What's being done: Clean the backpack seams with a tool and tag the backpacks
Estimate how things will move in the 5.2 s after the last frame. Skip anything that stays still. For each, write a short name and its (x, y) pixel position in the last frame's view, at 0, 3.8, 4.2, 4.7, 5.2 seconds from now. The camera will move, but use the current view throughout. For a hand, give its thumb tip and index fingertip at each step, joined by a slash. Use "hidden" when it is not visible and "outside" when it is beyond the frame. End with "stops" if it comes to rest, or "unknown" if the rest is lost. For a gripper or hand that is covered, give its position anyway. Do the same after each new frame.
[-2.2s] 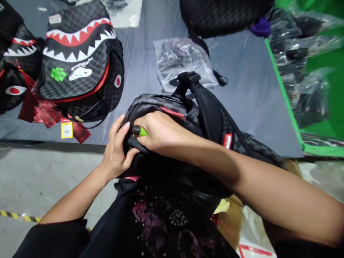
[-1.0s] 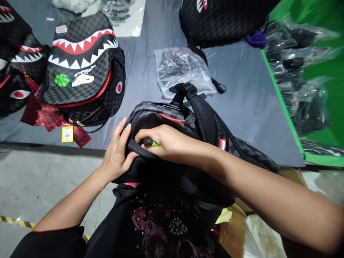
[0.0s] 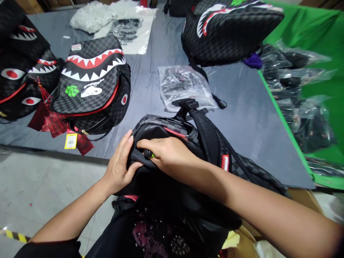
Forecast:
black checkered backpack with green strap logo: (173, 171) (153, 161) (156, 158) (151, 164) (159, 161)
green and black pen-shaped tool: (150, 154) (332, 249) (183, 165) (222, 165) (225, 171)
left hand: (141, 162)/(133, 138) (80, 161)/(98, 166) (162, 189)/(163, 170) (197, 167)/(203, 151) (217, 163)/(202, 149)
right hand: (147, 154)/(137, 150) (292, 231)/(264, 192) (187, 166)/(182, 163) (205, 165)/(205, 157) (208, 167)/(209, 159)

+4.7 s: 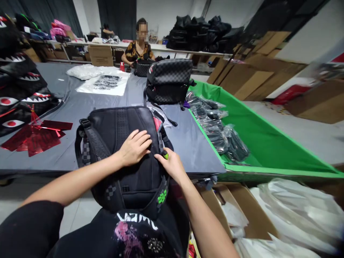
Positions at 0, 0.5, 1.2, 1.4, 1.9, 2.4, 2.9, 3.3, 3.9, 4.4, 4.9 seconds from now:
black checkered backpack with green strap logo: (125, 158) (130, 156) (128, 149) (128, 151) (128, 150) (127, 149) (127, 147) (127, 146) (126, 142) stops
green and black pen-shaped tool: (165, 154) (168, 158) (180, 144) (168, 141) (175, 149) (164, 157) (164, 155) (170, 143) (167, 141) (165, 139) (164, 137)
left hand: (149, 152)/(151, 144) (160, 150)/(153, 145) (152, 143)/(148, 136) (150, 143)/(149, 137) (151, 144)/(150, 140) (151, 143)/(150, 140) (153, 149)/(153, 151) (150, 144)/(151, 145) (150, 144)/(151, 144) (148, 144)/(148, 145) (148, 146)/(148, 146)
right hand: (156, 155)/(157, 152) (159, 157)/(160, 153) (171, 137)/(170, 133) (165, 135)/(166, 133) (166, 145)/(168, 139) (158, 151)/(157, 147) (158, 150)/(158, 146) (161, 138)/(160, 141) (158, 137)/(157, 141) (155, 136)/(155, 141) (153, 135)/(154, 141)

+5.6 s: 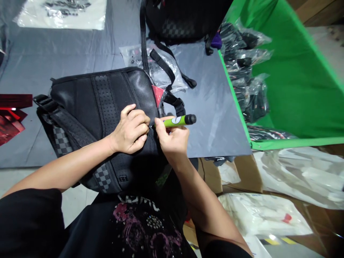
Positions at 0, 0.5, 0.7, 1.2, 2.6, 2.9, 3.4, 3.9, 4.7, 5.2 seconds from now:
black checkered backpack with green strap logo: (107, 130) (109, 128) (109, 130) (93, 165) (133, 183) (129, 180) (129, 172) (129, 170) (125, 171) (124, 173)
green and black pen-shaped tool: (175, 122) (178, 119) (178, 123) (172, 198) (163, 172) (159, 165) (150, 156) (144, 149) (140, 147) (140, 148)
left hand: (146, 136)/(147, 135) (146, 136)/(146, 134) (152, 122)/(149, 118) (141, 183)/(117, 145) (135, 145)/(148, 109) (135, 138)/(146, 108) (137, 133)/(147, 103) (138, 131)/(147, 102) (132, 131)/(146, 102) (130, 131)/(135, 99)
right hand: (157, 118)/(157, 126) (156, 119)/(156, 125) (160, 121)/(160, 128) (159, 179)/(157, 172) (152, 166)/(156, 147) (145, 164)/(146, 154) (145, 155)/(136, 147) (140, 152)/(134, 145) (136, 149)/(129, 143) (136, 149)/(131, 143)

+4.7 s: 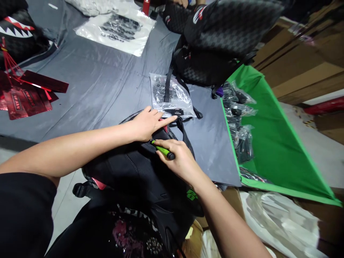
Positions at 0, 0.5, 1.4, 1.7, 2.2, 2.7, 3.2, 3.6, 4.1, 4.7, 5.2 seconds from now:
black checkered backpack with green strap logo: (141, 168) (140, 170) (139, 171) (138, 169) (138, 167) (139, 167) (143, 169) (148, 170) (148, 169) (141, 167) (141, 166)
green and black pen-shaped tool: (163, 150) (162, 150) (164, 152) (162, 152) (161, 151) (165, 153) (155, 150) (155, 150) (156, 148) (153, 146) (151, 144)
left hand: (155, 136)/(176, 116) (153, 135)/(166, 111) (154, 132)/(165, 112) (153, 132)/(165, 112) (153, 133)/(165, 113) (153, 133)/(165, 113) (140, 139)/(165, 109) (137, 134)/(160, 111) (135, 133)/(155, 104) (133, 127)/(150, 105) (134, 127)/(152, 106)
right hand: (159, 151)/(153, 144) (158, 151)/(154, 145) (157, 148)/(156, 146) (156, 147)/(155, 146) (156, 148)/(156, 145) (157, 148)/(156, 145) (150, 148)/(149, 142) (149, 148)/(148, 142) (150, 146)/(149, 140) (148, 146)/(149, 141) (144, 142)/(142, 137)

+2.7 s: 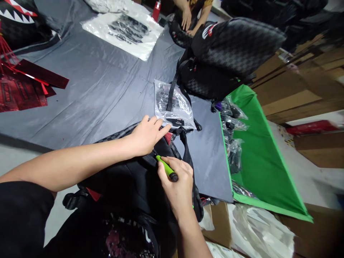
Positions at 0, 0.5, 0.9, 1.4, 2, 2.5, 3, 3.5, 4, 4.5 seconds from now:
black checkered backpack with green strap logo: (137, 179) (142, 183) (147, 184) (146, 182) (140, 180) (140, 179) (139, 177) (137, 177) stops
green and black pen-shaped tool: (167, 168) (157, 165) (157, 164) (158, 162) (155, 160) (153, 157) stops
left hand: (155, 144)/(169, 125) (141, 150)/(171, 121) (138, 143)/(165, 122) (136, 142)/(161, 115) (136, 136)/(156, 115) stops
right hand: (159, 162)/(158, 158) (153, 163)/(151, 155) (152, 161)/(151, 154) (152, 159)/(151, 152) (150, 159)/(151, 154) (146, 155)/(145, 148) stops

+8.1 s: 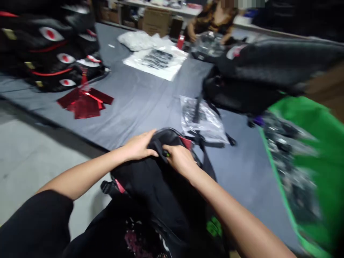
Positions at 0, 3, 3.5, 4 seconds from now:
black checkered backpack with green strap logo: (160, 183) (157, 118) stops
green and black pen-shaped tool: (166, 153) (216, 165) (235, 187) (241, 190)
left hand: (159, 155)/(159, 131) (115, 170)/(115, 163) (124, 172)/(120, 173) (125, 166)/(125, 164)

